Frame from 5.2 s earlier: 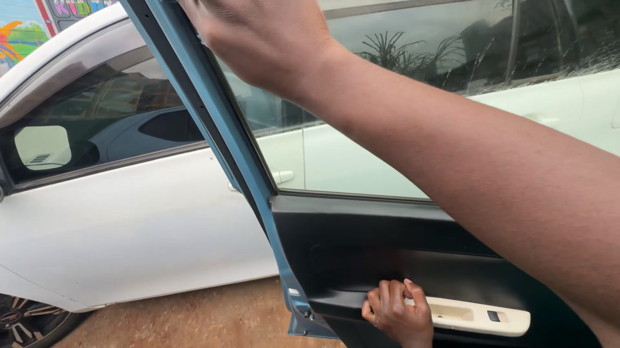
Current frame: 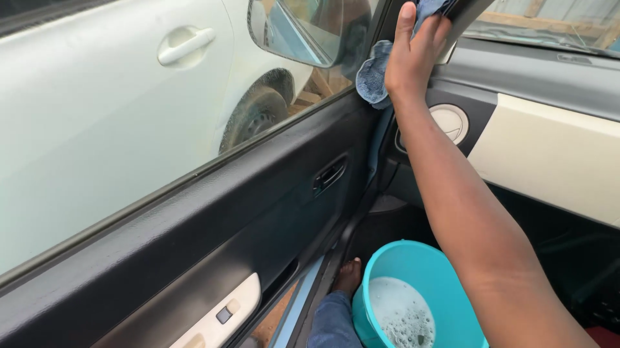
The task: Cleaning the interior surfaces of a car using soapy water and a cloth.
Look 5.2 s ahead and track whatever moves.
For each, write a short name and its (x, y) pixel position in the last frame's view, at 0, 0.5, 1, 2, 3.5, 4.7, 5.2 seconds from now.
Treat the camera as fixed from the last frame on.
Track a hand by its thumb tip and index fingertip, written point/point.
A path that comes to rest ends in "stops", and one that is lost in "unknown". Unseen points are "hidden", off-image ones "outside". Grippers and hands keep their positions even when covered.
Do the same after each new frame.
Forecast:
blue cleaning cloth: (386, 60) (355, 113) (363, 80) hidden (343, 105) (360, 86) (375, 88)
right hand: (405, 19)/(427, 6) (367, 89)/(374, 78) (374, 32)/(403, 29) unknown

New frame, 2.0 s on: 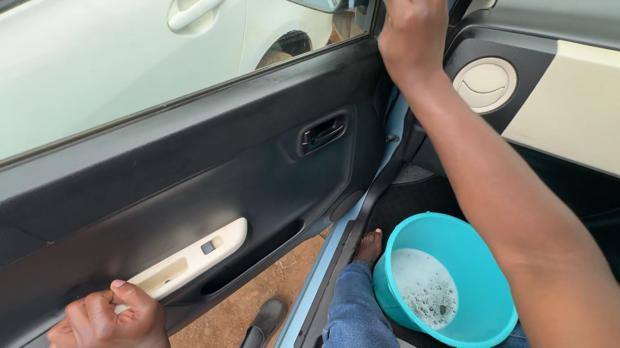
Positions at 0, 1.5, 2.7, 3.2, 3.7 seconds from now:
blue cleaning cloth: hidden (361, 70) (382, 48) (399, 52) hidden
left hand: (117, 300)/(125, 312) (126, 296)/(132, 302) (112, 299)/(114, 298) unknown

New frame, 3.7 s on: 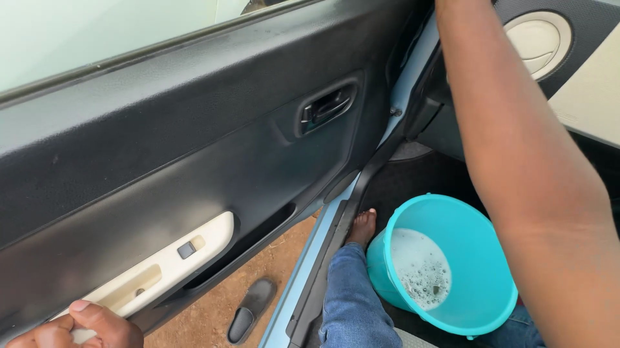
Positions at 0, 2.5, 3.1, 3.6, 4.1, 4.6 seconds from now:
blue cleaning cloth: hidden (390, 117) (350, 233) (477, 272) (437, 269) (459, 265)
car door with black inner panel: (174, 155) (176, 156) (149, 157) (181, 147) (217, 155) (217, 155)
left hand: (35, 310)/(27, 300) (87, 323)/(92, 331) (89, 306)/(88, 320) (124, 294)/(109, 310) (424, 250)/(401, 237) (499, 280)/(491, 274)
right hand: outside (382, 115)/(399, 111) (393, 191)/(380, 186) (483, 238)/(478, 239) (459, 250)/(449, 237) (452, 297)/(442, 284)

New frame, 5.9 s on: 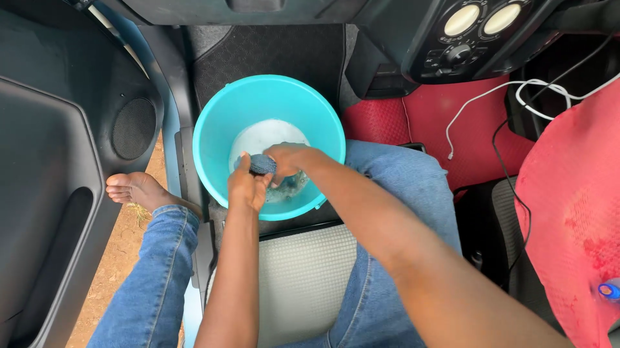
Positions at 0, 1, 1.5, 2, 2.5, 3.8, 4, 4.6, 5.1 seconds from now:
blue cleaning cloth: (260, 164) (281, 171) (278, 165) (262, 147) (260, 148) (255, 141) (260, 141) hidden hidden
left hand: (245, 153)/(257, 154) (254, 153)/(270, 159) (251, 145)/(281, 143) (262, 137)/(274, 134) (281, 157)/(279, 161) (273, 147)/(277, 153) (280, 151)/(277, 153) (244, 156)/(240, 159) (239, 141)/(231, 137)
right hand: (279, 191)/(263, 159) (284, 170)/(280, 162) (279, 169)/(266, 168) (248, 110)/(247, 133) (238, 131)/(236, 133) (220, 106)/(209, 102) (220, 101)/(218, 111) (230, 120)/(229, 110) (233, 92)/(241, 102)

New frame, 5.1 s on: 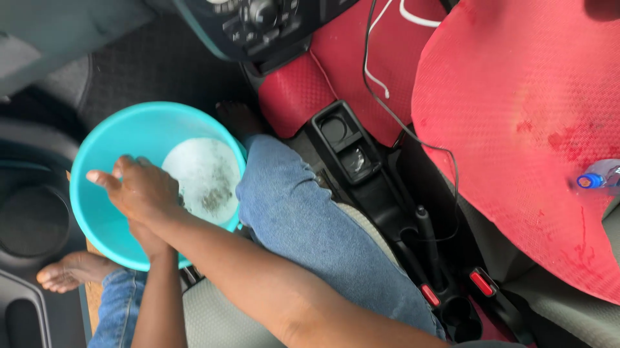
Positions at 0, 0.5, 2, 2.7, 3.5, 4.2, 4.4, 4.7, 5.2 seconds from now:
blue cleaning cloth: hidden (120, 226) (108, 244) (115, 231) (61, 259) (83, 265) (85, 270) (17, 292) outside
left hand: (155, 201)/(149, 197) (131, 231)/(142, 235) (127, 257)/(114, 229) (86, 235)/(116, 224) (58, 265)/(35, 239) (70, 249)/(52, 226) outside outside outside
right hand: (89, 176)/(117, 174) (64, 203)/(30, 204) (126, 248)/(121, 223) (84, 225)/(98, 200) (83, 268)/(50, 222) (74, 297)/(65, 241) (64, 293)/(94, 249) (23, 290)/(40, 250) outside

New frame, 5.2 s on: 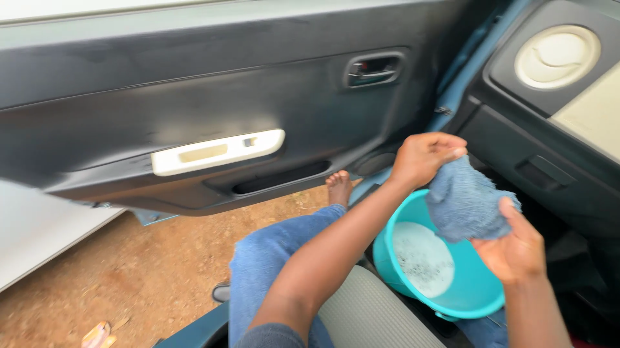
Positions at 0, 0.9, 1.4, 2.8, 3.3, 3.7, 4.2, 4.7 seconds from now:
blue cleaning cloth: (467, 201) (111, 66) (127, 51) (93, 162) (232, 97) (132, 139) (223, 153) (231, 155)
car door with black inner panel: (237, 92) (250, 81) (239, 89) (243, 86) (235, 83) (227, 83) (206, 83) (206, 83)
left hand: (463, 153)/(461, 145) (228, 150)/(217, 139) (230, 148)/(218, 143) (240, 145)/(233, 143) (239, 145)/(228, 142) (227, 154)/(219, 149) (181, 150)/(176, 128) (223, 161)/(209, 140)
right hand: (503, 201)/(474, 193) (129, 104)/(83, 77) (141, 72)/(99, 40) (118, 177)/(78, 168) (240, 109)/(221, 87) (159, 146)/(119, 141) (238, 167)/(208, 148) (243, 135)/(236, 130)

